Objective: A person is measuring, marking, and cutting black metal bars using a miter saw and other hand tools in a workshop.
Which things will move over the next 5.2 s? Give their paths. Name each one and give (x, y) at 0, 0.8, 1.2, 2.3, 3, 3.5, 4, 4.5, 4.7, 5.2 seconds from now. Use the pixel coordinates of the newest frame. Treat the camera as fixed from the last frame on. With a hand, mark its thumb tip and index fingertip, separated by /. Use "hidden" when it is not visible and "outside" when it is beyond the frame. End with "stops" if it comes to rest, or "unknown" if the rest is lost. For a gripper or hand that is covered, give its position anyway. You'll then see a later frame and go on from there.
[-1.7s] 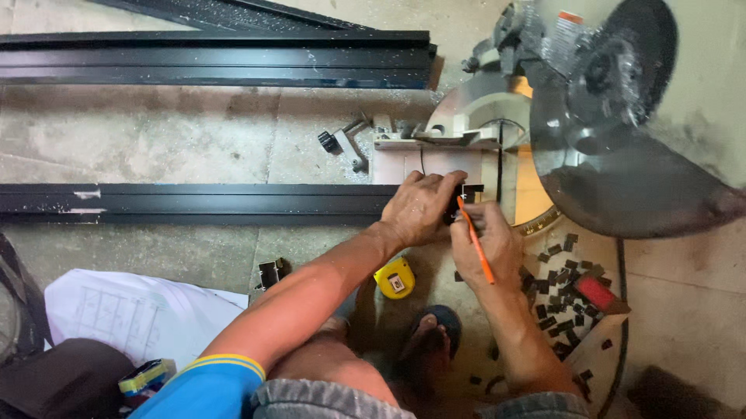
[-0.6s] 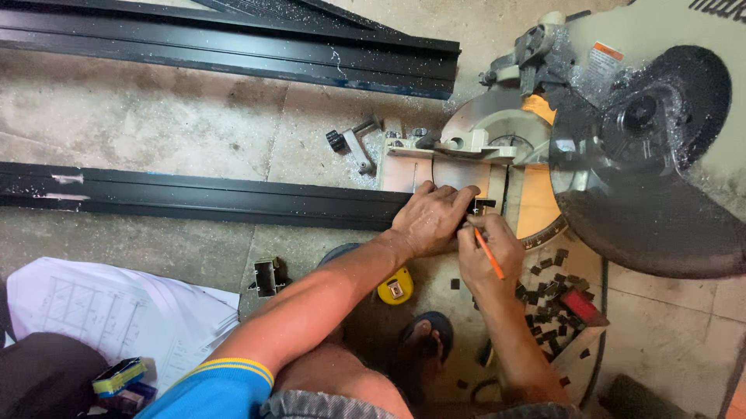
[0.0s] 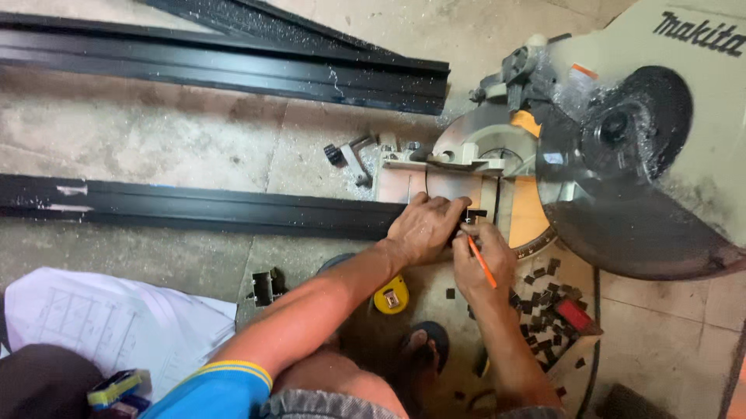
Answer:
long black metal bar: (237, 212) (230, 216) (248, 199) (267, 178) (265, 178) stops
orange pencil: (480, 261) (531, 313) (512, 344) (501, 325) stops
Makita miter saw: (600, 145) (600, 145) (600, 145) (663, 191) (617, 204) (606, 199) stops
small metal profile offcut: (472, 218) (517, 275) hidden hidden hidden hidden hidden hidden hidden hidden
left hand: (454, 236)/(465, 204) (382, 256)/(386, 197) (373, 234)/(363, 182) (396, 218)/(383, 171) (404, 222)/(381, 167) (403, 220)/(379, 172) stops
right hand: (464, 235)/(463, 231) (515, 282)/(521, 282) (514, 353)/(532, 322) outside (711, 329)/outside (688, 326)/outside (684, 327)/outside (680, 327)/outside (677, 324)/outside (674, 322)/outside

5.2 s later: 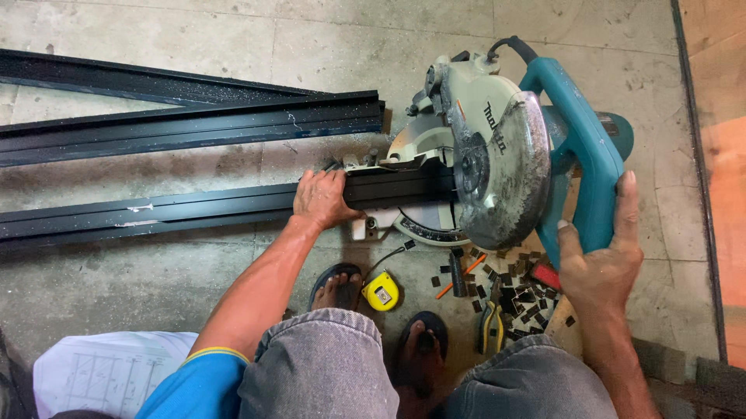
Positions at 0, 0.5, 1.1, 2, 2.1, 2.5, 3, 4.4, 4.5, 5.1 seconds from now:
long black metal bar: (242, 205) (240, 206) (228, 207) stops
left hand: (368, 218)/(341, 183) (364, 218)/(340, 186) (351, 219)/(329, 186) stops

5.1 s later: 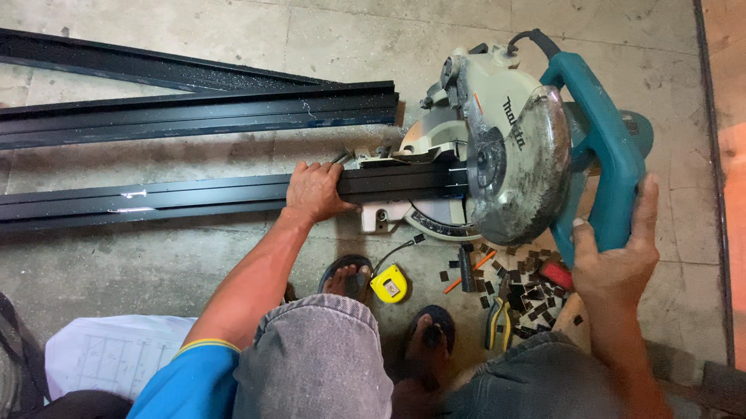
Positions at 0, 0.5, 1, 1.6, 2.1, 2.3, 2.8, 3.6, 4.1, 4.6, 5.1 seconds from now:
left hand: (360, 209)/(338, 177) (362, 209)/(338, 177) (361, 210)/(338, 177) (364, 209)/(340, 176) (365, 209)/(341, 177) (365, 210)/(342, 177) (367, 211)/(343, 177) (369, 211)/(346, 174) (370, 211)/(348, 168) stops

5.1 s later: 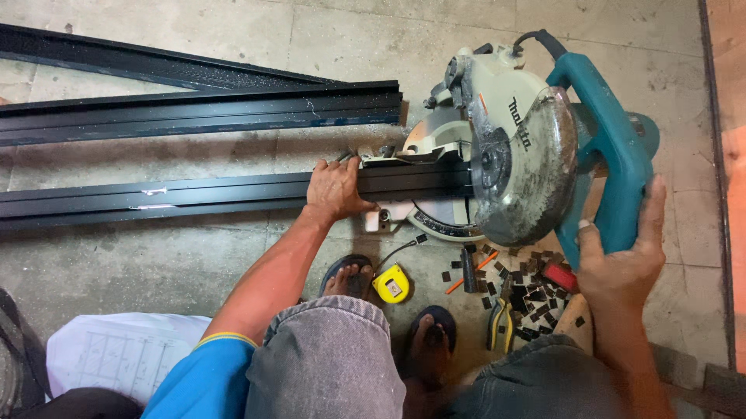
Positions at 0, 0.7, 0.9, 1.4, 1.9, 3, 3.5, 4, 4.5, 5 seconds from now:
long black metal bar: (252, 193) (255, 192) (255, 192) (247, 192) (235, 193) stops
left hand: (377, 210)/(356, 166) (380, 210)/(358, 167) (381, 209)/(357, 168) (373, 210)/(349, 168) (344, 212)/(329, 171) (350, 212)/(339, 168) stops

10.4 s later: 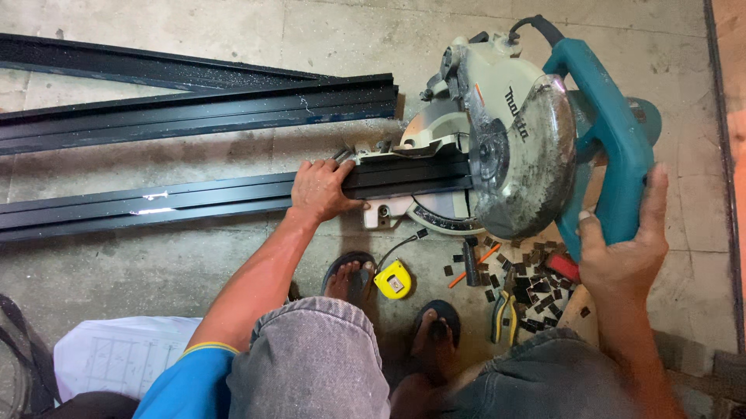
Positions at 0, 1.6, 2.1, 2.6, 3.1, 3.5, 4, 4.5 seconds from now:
long black metal bar: (251, 193) (256, 195) (227, 212) (223, 214) (313, 206) (271, 211) (247, 207) (239, 207)
Makita miter saw: (528, 140) (530, 138) (546, 122) (525, 125) stops
small metal profile offcut: hidden hidden hidden (532, 277) (532, 277) (534, 280) (437, 194) (426, 194)
left hand: (368, 209)/(350, 168) (374, 209)/(351, 172) (330, 227)/(311, 187) (338, 234)/(321, 184) (386, 224)/(376, 178) (402, 228)/(394, 173) (423, 226)/(424, 163) (421, 219)/(418, 165)
right hand: (589, 212)/(666, 170) (593, 211)/(673, 158) (666, 110)/outside unknown

